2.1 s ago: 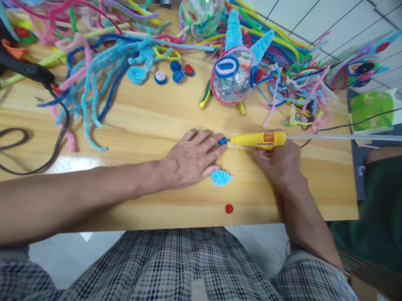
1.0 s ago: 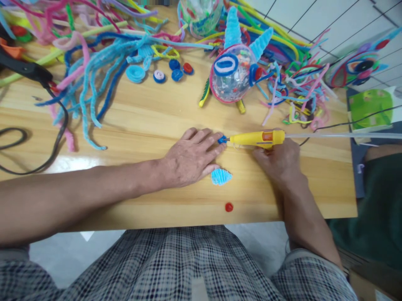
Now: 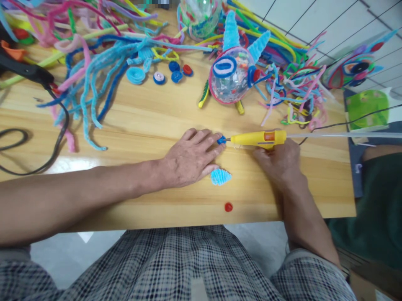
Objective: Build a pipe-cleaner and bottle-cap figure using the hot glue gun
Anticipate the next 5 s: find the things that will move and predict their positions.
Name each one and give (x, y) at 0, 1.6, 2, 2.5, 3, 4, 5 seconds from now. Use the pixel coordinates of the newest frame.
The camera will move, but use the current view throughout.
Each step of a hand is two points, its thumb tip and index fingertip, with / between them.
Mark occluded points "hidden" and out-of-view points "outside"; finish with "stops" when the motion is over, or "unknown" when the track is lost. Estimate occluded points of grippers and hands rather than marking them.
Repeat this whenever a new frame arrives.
yellow hot glue gun: (263, 138) (357, 136) (361, 139) (359, 142) stops
red pipe-cleaner coil: (229, 207) (229, 207) (229, 207) (229, 207) (229, 202) (241, 171) (224, 155)
left hand: (216, 165)/(223, 146) (215, 162)/(225, 149) (218, 163)/(223, 146) (216, 163)/(224, 146) (217, 164)/(227, 146) (216, 164)/(224, 148) (221, 155)/(221, 156)
right hand: (258, 147)/(260, 146) (341, 141)/(347, 142) (330, 154)/(344, 149) (237, 191)/(235, 190) (229, 213)/(230, 205) (244, 170)/(244, 174) (227, 155)/(225, 156)

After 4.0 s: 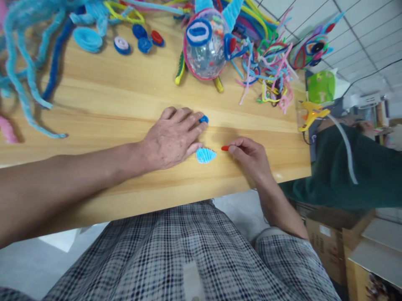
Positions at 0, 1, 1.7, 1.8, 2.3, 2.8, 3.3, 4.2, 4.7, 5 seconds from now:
red pipe-cleaner coil: (225, 148) (208, 132) (207, 133) (207, 133) (207, 133) (207, 134) (207, 134) (207, 136) (208, 125) (210, 127)
left hand: (201, 144)/(207, 128) (205, 132)/(204, 134) (202, 134)/(200, 136) (202, 134)/(201, 136) (203, 134)/(201, 136) (203, 135)/(201, 136) (203, 135)/(200, 137) (208, 142)/(202, 139) (203, 129)/(203, 129) (202, 126)/(208, 128)
right hand: (227, 146)/(227, 150) (210, 131)/(208, 134) (217, 125)/(220, 130) (220, 125)/(221, 130) (218, 130)/(223, 132) (224, 129)/(227, 134) (225, 132)/(228, 133) (213, 129)/(214, 130) (210, 129)/(212, 123) (214, 130)/(214, 127)

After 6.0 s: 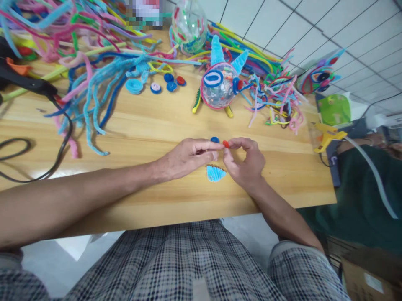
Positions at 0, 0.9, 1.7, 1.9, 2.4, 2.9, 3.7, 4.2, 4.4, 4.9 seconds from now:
red pipe-cleaner coil: (226, 145) (220, 147) (217, 148) (217, 148) (217, 150) (219, 150) (220, 148) (220, 151) (220, 150) (221, 147)
left hand: (220, 156)/(227, 152) (221, 153)/(218, 147) (219, 152)/(218, 147) (218, 152)/(217, 147) (217, 153)/(216, 142) (220, 153)/(220, 138) stops
right hand: (225, 149)/(227, 145) (221, 151)/(221, 147) (218, 153)/(219, 151) (220, 151)/(222, 149) (218, 149)/(223, 145) (220, 151)/(222, 144) (219, 152)/(220, 145) (217, 154)/(218, 148) (218, 155)/(220, 147) (220, 152)/(222, 143)

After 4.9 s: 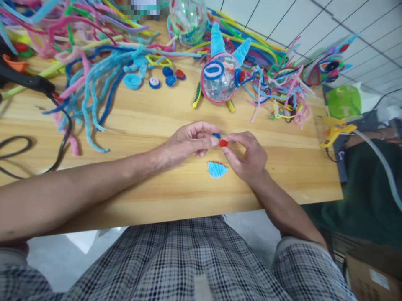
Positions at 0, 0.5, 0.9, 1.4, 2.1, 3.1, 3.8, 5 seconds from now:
red pipe-cleaner coil: (223, 143) (219, 135) (217, 136) stops
left hand: (221, 144)/(220, 134) (209, 131)/(207, 135) (203, 141)/(212, 141) (206, 145)/(215, 141) (207, 146)/(216, 141) (208, 133)/(205, 127) (209, 136)/(205, 132) (208, 141)/(206, 139)
right hand: (222, 148)/(223, 138) (220, 137)/(219, 132) (218, 138)/(216, 133) (217, 139)/(213, 134) (220, 137)/(215, 131) (220, 138)/(221, 129) (217, 141)/(218, 136) (217, 143)/(218, 137)

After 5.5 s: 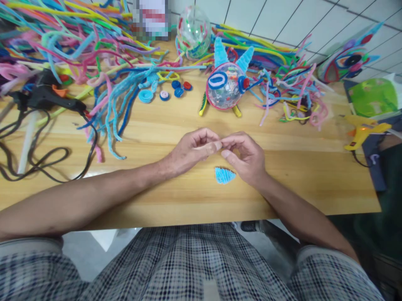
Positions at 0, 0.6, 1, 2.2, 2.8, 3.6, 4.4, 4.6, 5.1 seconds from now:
left hand: (223, 148)/(218, 145) (218, 146)/(216, 150) (218, 145)/(216, 148) (207, 124)/(196, 134) (208, 131)/(202, 138) (211, 135)/(204, 140) (211, 126)/(195, 141) (209, 131)/(193, 143) (216, 140)/(202, 145)
right hand: (221, 151)/(220, 144) (220, 150)/(215, 145) (219, 150)/(214, 144) (234, 132)/(239, 135) (223, 143)/(217, 143) (219, 145)/(217, 142) (216, 148)/(215, 138) (218, 142)/(217, 140) (222, 135)/(229, 139)

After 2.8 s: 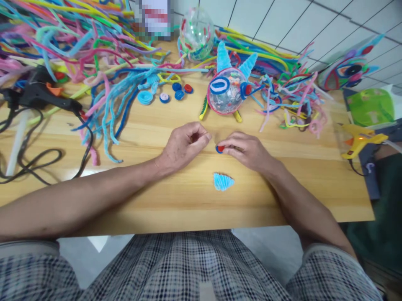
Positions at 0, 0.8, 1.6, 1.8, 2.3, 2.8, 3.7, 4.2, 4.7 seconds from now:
yellow hot glue gun: (362, 140) (362, 140) (362, 140) (362, 140) (362, 140) (362, 140) (363, 141) (357, 135) (361, 108)
left hand: (209, 136)/(202, 143) (211, 140)/(204, 145) (211, 132)/(195, 146) (209, 136)/(192, 148) (216, 147)/(202, 150) (213, 150)/(205, 158) (206, 123)/(191, 107) (222, 107)/(201, 72) (228, 113)/(220, 79)
right hand: (223, 148)/(217, 147) (218, 150)/(217, 147) (216, 153)/(215, 143) (217, 147)/(217, 145) (222, 140)/(229, 145) (224, 145)/(229, 149) (355, 151)/(361, 151) (346, 137)/(350, 139) (344, 116)/(332, 125)

